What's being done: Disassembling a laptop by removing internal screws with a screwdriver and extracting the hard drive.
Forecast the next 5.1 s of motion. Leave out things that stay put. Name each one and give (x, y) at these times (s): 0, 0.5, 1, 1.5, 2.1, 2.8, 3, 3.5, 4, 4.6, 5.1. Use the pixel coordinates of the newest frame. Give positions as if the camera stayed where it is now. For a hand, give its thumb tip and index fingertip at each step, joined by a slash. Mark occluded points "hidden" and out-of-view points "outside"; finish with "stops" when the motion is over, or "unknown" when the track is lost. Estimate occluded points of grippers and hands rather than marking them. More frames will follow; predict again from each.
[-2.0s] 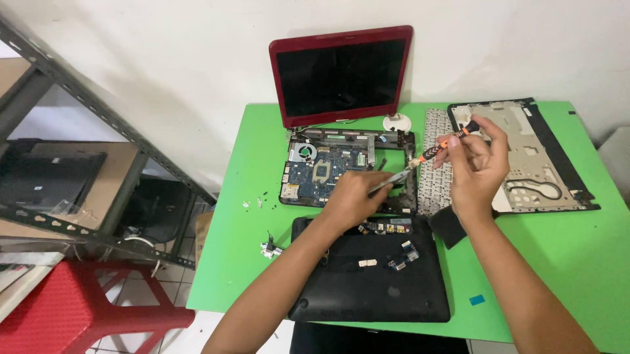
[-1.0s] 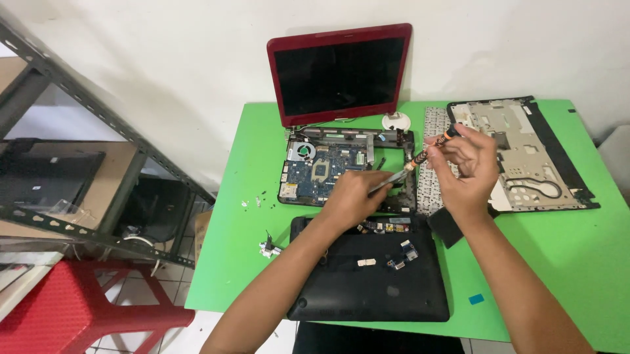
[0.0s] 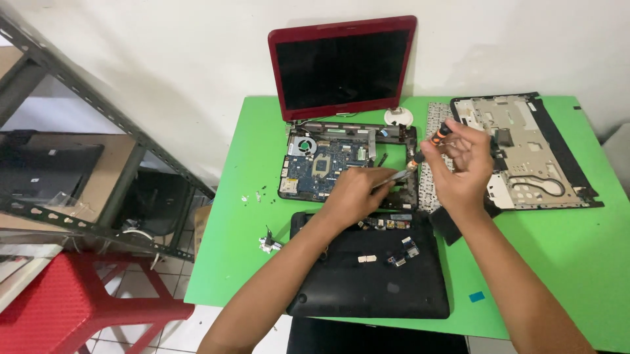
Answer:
right hand: (428, 146)/(451, 122) (431, 144)/(445, 119) (441, 141)/(455, 119) (440, 142)/(454, 127) (432, 143)/(447, 121) (432, 142)/(443, 121) (436, 142)/(457, 124) (443, 140)/(463, 123) (444, 140)/(469, 125) (437, 144)/(464, 127) (445, 139)/(470, 123)

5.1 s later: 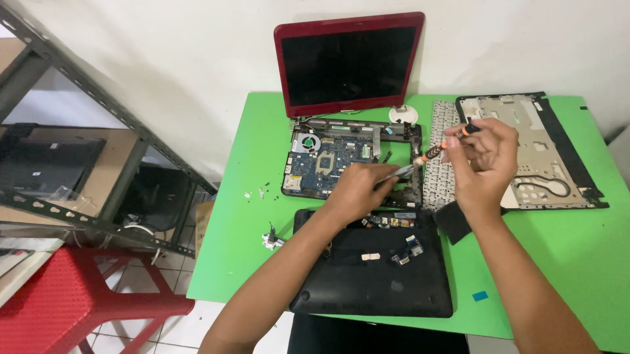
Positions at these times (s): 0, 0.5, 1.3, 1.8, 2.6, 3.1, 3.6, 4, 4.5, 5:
orange and black screwdriver: (441, 147) (446, 144) (453, 144) (446, 147) (428, 156) (431, 157) (447, 156) (437, 157) (422, 169) (423, 172)
silver laptop hard drive: (395, 174) (395, 176) (397, 201) (389, 200) (389, 200) (389, 200) (389, 202) (391, 194) (373, 192) (370, 194)
left hand: (393, 181)/(401, 170) (393, 183)/(401, 172) (408, 221)/(404, 197) (402, 176)/(404, 170) (273, 194)/(274, 190) (272, 194)/(276, 188) (365, 223)/(387, 203) (376, 203)/(385, 194) (371, 199)/(385, 184) (369, 198)/(383, 181)
right hand: (452, 137)/(477, 121) (458, 137)/(482, 115) (466, 134)/(490, 119) (461, 138)/(486, 119) (439, 146)/(460, 131) (440, 146)/(461, 131) (460, 146)/(480, 133) (449, 149)/(477, 128) (435, 164)/(461, 137) (438, 167)/(468, 142)

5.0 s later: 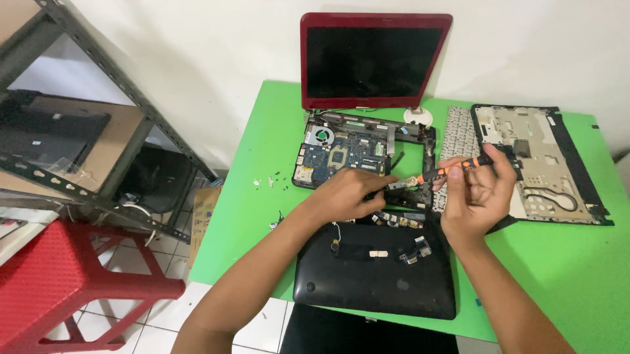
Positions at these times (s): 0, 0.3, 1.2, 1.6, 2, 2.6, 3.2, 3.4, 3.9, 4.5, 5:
orange and black screwdriver: (442, 172) (437, 172) (435, 177) (428, 179) (425, 178) (424, 178) (424, 177) (423, 177) (425, 180) (424, 181) (424, 176)
right hand: (458, 168)/(491, 146) (451, 169)/(480, 147) (439, 176)/(470, 157) (437, 177)/(459, 159) (436, 177)/(443, 161) (436, 179)/(465, 163) (444, 173)/(464, 170) (439, 183)/(461, 174) (441, 175)/(461, 178) (437, 178)/(460, 184) (446, 178)/(461, 176)

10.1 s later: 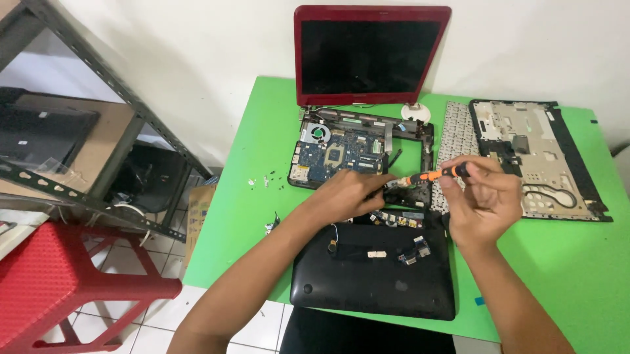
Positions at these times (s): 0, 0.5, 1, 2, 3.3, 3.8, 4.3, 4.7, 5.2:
orange and black screwdriver: (429, 176) (431, 173) (429, 173) (430, 175) (430, 170) (436, 166) (458, 159) (468, 155) (452, 159)
silver laptop hard drive: (382, 188) (382, 188) (381, 189) (382, 190) (381, 187) (384, 188) (393, 187) (404, 197) (402, 197)
left hand: (380, 193)/(395, 176) (381, 194)/(393, 176) (380, 193)/(393, 177) (380, 195)/(395, 178) (380, 194)/(394, 177) (381, 192)/(396, 179) (380, 194)/(395, 178) (378, 214)/(396, 197) (398, 196)/(390, 172)
right hand: (444, 178)/(472, 178) (451, 170)/(479, 173) (455, 170)/(470, 168) (448, 173)/(471, 170) (453, 169)/(472, 165) (453, 164)/(483, 147) (479, 156)/(511, 149) (487, 151)/(515, 142) (470, 153)/(493, 146)

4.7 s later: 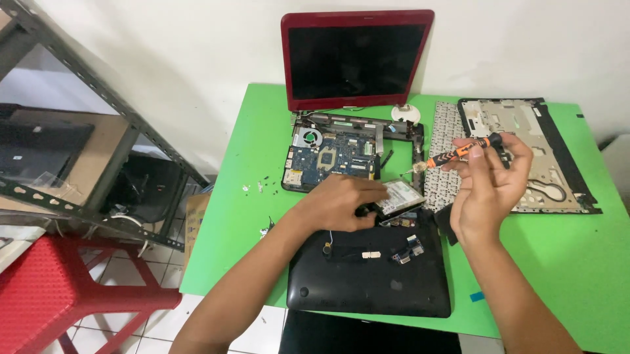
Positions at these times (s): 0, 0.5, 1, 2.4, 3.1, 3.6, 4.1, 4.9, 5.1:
orange and black screwdriver: (456, 153) (441, 158) (441, 157) (497, 187) hidden hidden hidden (512, 210) (512, 210)
silver laptop hard drive: (396, 198) (393, 198) (393, 198) (392, 199) (395, 193) (393, 192) (391, 173) (388, 178) (392, 181)
black fabric sleeve: (445, 222) (445, 222) (445, 222) (445, 222) (483, 220) (485, 212) (471, 190) (461, 172) (452, 174)
left hand: (371, 215)/(388, 198) (389, 197)/(381, 173) (358, 183)/(345, 182) (379, 207)/(370, 188) (388, 211)/(386, 206) (379, 214)/(389, 211) (378, 183)/(381, 177) (368, 169)/(363, 158) (375, 170)/(374, 151)
right hand: (474, 148)/(500, 139) (457, 152)/(480, 144) (461, 148)/(486, 143) (481, 166)/(480, 158) (461, 226)/(455, 207) (457, 212)/(459, 208) (458, 180)/(464, 183) (444, 164)/(443, 152) (426, 167)/(434, 152)

